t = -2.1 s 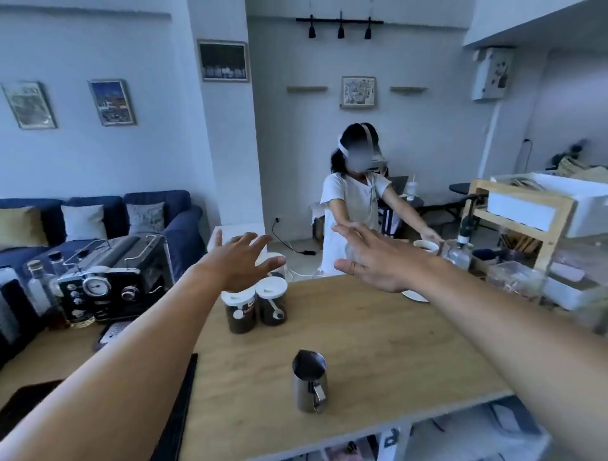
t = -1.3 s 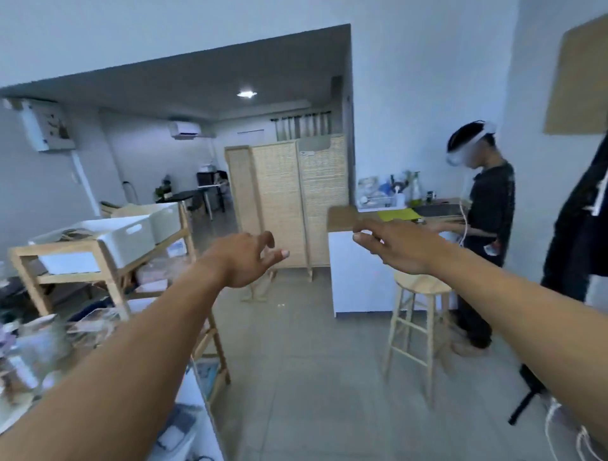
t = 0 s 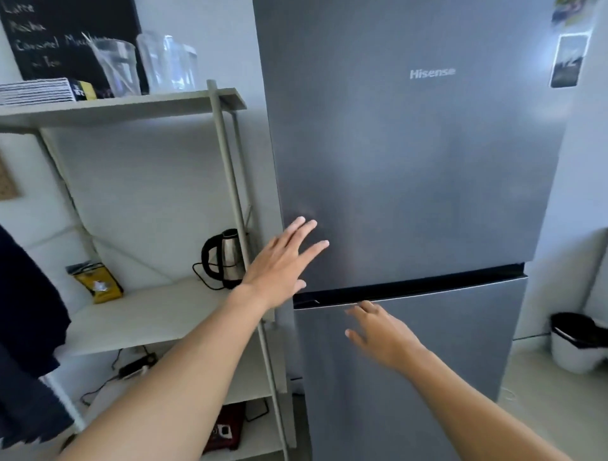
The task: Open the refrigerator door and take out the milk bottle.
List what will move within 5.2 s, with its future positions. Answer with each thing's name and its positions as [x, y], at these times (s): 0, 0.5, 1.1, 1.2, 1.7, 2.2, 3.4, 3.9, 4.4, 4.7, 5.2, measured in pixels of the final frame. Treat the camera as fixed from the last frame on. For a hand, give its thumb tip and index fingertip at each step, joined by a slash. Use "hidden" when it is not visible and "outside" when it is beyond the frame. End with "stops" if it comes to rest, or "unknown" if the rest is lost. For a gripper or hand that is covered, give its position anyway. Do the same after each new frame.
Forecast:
grey lower refrigerator door: [409, 380] [416, 349] [417, 401] [422, 431] outside outside outside outside stops
left hand: [304, 277]/[326, 236] [301, 274]/[332, 230] [309, 278]/[332, 235] [327, 284]/[340, 247] [390, 381]/[417, 367] outside outside outside outside outside outside
right hand: [347, 327]/[347, 306] [316, 310]/[322, 296] [345, 325]/[373, 349] [371, 329]/[395, 349] [508, 433]/[511, 396] outside outside outside outside outside outside

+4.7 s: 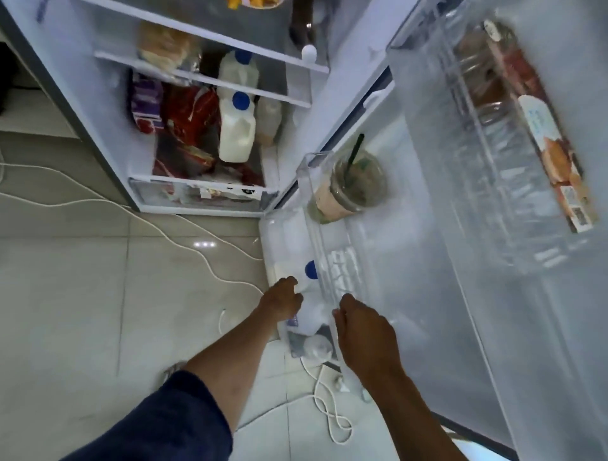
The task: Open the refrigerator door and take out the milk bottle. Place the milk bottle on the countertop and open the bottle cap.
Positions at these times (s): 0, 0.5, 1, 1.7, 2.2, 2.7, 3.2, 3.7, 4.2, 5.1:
grey lower refrigerator door: [447, 238] [447, 238] [447, 238] [454, 324] [478, 422] outside [166, 71] outside outside hidden
white plastic milk bottle: [299, 276] [291, 265] [251, 245] outside hidden hidden hidden hidden hidden hidden
blue bottle cap: [312, 270] [292, 252] [271, 191] hidden hidden hidden hidden hidden hidden hidden
left hand: [299, 294]/[292, 281] [298, 267]/[292, 272] [265, 213]/[256, 229] unknown
right hand: [337, 307]/[343, 317] [339, 313]/[340, 304] [331, 315]/[345, 293] outside unknown

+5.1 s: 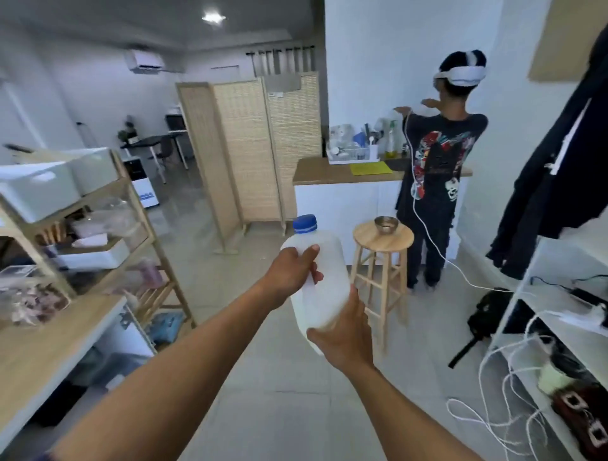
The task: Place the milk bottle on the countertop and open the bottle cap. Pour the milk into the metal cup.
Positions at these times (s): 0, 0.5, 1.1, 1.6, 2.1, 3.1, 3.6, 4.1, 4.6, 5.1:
white plastic milk bottle: [318, 285] [62, 361] outside outside outside outside outside outside outside outside
blue bottle cap: [304, 223] outside outside outside outside outside outside outside outside hidden
left hand: [316, 244]/[319, 268] [36, 326]/[39, 347] outside outside outside outside outside outside outside outside
right hand: [309, 333]/[348, 289] [62, 420]/[114, 341] outside outside outside outside outside outside outside outside

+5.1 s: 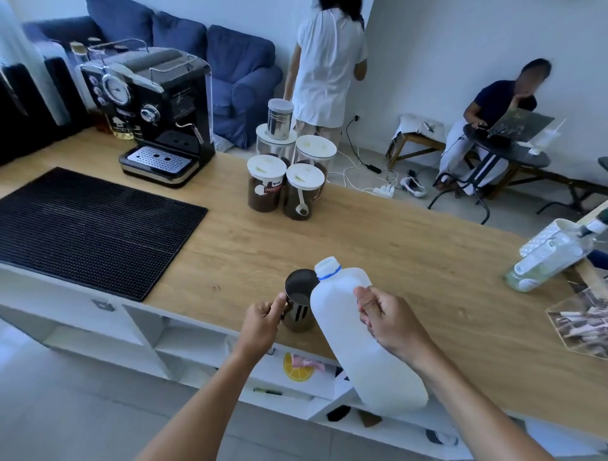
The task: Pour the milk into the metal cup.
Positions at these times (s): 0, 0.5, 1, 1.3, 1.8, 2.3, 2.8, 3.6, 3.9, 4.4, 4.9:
white plastic milk bottle: [366, 340] [379, 342] [380, 341] [384, 335] [386, 331] stops
right hand: [358, 288]/[368, 315] [354, 288]/[377, 315] [340, 287]/[370, 309] [335, 282]/[367, 298] [331, 281]/[364, 294] stops

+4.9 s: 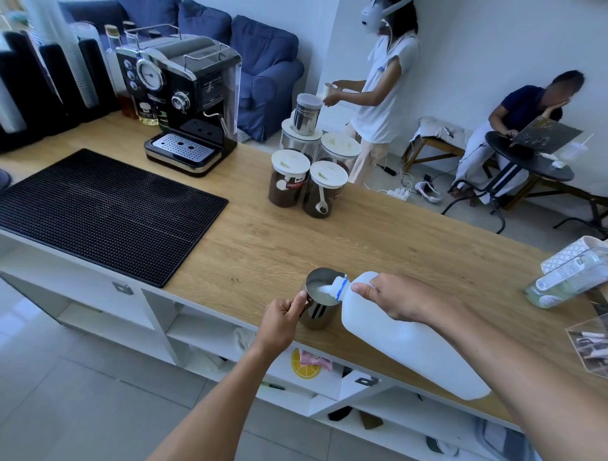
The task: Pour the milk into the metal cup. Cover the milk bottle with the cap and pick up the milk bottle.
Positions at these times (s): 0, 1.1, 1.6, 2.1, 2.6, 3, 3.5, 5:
white plastic milk bottle: [412, 336] [412, 336] [412, 336] [412, 335] [410, 338] [401, 335] [396, 301] [415, 310]
blue bottle cap: hidden hidden hidden hidden hidden hidden [421, 355] [465, 316]
left hand: [305, 293]/[291, 322] [305, 292]/[295, 323] [305, 293]/[295, 323] [305, 292]/[292, 322] [305, 292]/[290, 321] [306, 294]/[291, 325] [309, 296]/[300, 330] [424, 314]/[402, 255]
right hand: [354, 281]/[388, 297] [354, 281]/[387, 297] [353, 280]/[387, 299] [353, 281]/[389, 296] [355, 280]/[387, 300] [383, 272]/[406, 302] [431, 273]/[430, 308] [455, 326]/[466, 315]

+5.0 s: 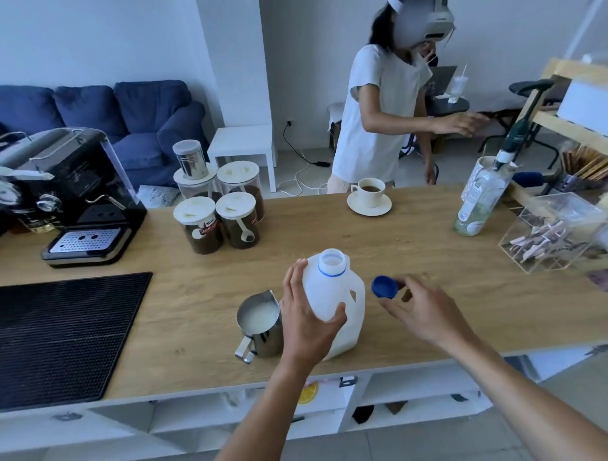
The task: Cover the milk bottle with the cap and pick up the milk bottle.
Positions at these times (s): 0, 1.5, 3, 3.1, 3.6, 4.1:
blue bottle cap: [384, 287] [354, 238] [330, 263] [330, 260] [330, 262] [326, 266]
right hand: [381, 300]/[389, 284] [350, 257]/[352, 230] [345, 276]/[308, 259] [322, 279]/[308, 242] [329, 272]/[311, 254] [314, 248]/[323, 249]

